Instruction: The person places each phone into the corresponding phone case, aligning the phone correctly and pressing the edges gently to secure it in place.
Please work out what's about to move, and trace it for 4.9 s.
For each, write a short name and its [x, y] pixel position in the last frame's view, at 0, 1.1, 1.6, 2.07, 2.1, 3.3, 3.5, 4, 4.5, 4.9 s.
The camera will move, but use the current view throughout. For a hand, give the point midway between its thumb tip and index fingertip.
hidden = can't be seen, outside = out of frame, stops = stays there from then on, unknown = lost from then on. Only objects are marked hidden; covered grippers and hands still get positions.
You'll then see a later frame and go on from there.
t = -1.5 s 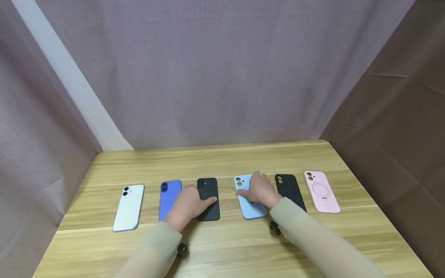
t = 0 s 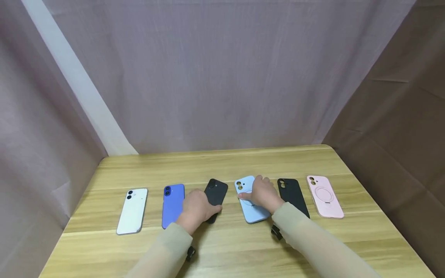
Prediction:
light blue phone case with ring stand: [252, 198] [251, 199] [247, 196] [231, 194] [230, 194] [225, 197] stops
left hand: [220, 203] [210, 201] [206, 203] [212, 198] [213, 198] [217, 197] [218, 198] [222, 197] stops
right hand: [257, 187] [262, 184] [260, 181] [246, 181] [245, 181] [240, 184] stops

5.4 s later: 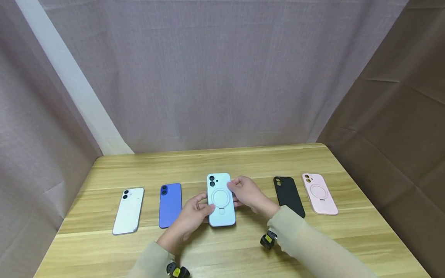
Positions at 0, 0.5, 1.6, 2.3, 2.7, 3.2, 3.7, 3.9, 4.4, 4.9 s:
left hand: [220, 199] [220, 200] [217, 193] [216, 188] [214, 189] [213, 188] [214, 187] [213, 182] stops
right hand: [236, 185] [234, 182] [232, 180] [229, 182] [228, 182] [226, 181] [227, 180] [226, 179] [226, 182] [226, 183]

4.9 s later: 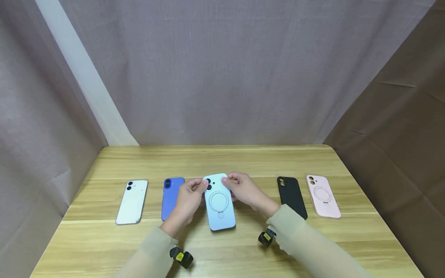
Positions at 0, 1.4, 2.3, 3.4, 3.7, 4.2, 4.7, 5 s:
light blue phone case with ring stand: [219, 202] [222, 190] [218, 188] [214, 183] [215, 183] [219, 177] [218, 175] [215, 173]
left hand: [215, 180] [222, 188] [218, 186] [214, 181] [215, 183] [221, 190] [219, 188] [218, 187]
right hand: [229, 181] [236, 173] [232, 179] [229, 185] [230, 186] [234, 179] [230, 184] [229, 187]

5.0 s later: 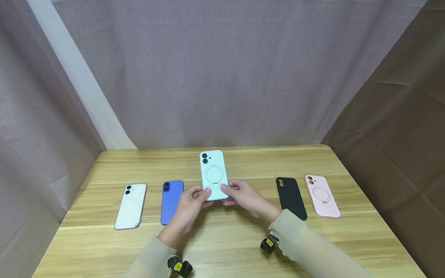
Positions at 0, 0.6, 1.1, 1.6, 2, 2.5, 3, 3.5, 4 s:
light blue phone case with ring stand: [214, 175] [214, 177] [213, 178] [210, 176] [209, 178] [209, 179] [220, 186] stops
left hand: [217, 189] [218, 190] [217, 191] [215, 190] [216, 192] [217, 193] [222, 199] [226, 205] [224, 201]
right hand: [228, 189] [229, 190] [228, 192] [228, 196] [228, 195] [228, 193] [233, 181] stops

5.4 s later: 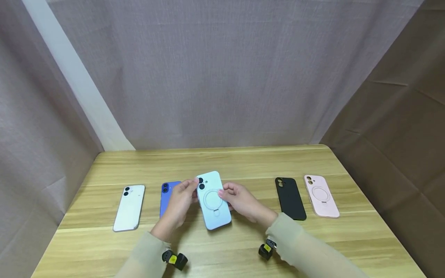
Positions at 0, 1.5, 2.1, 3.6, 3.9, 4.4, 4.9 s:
light blue phone case with ring stand: [213, 200] [215, 195] [208, 186] [216, 185] [220, 179] [219, 178] [216, 182]
left hand: [208, 181] [215, 189] [207, 182] [217, 188] [221, 195] [220, 198] [216, 187]
right hand: [226, 193] [228, 188] [226, 196] [230, 186] [234, 182] [233, 181] [231, 184]

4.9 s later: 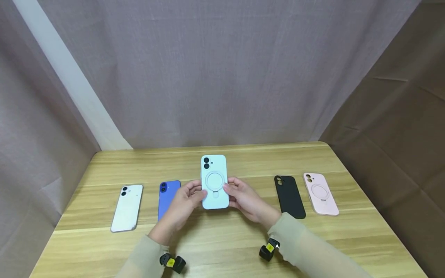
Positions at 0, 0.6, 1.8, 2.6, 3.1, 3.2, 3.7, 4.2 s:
light blue phone case with ring stand: [215, 181] [215, 185] [218, 193] [216, 197] stops
left hand: [215, 187] [214, 191] [218, 196] [217, 197] [217, 196] [217, 196] [217, 198] [218, 203]
right hand: [230, 183] [230, 184] [234, 175] [231, 190] [231, 193] stops

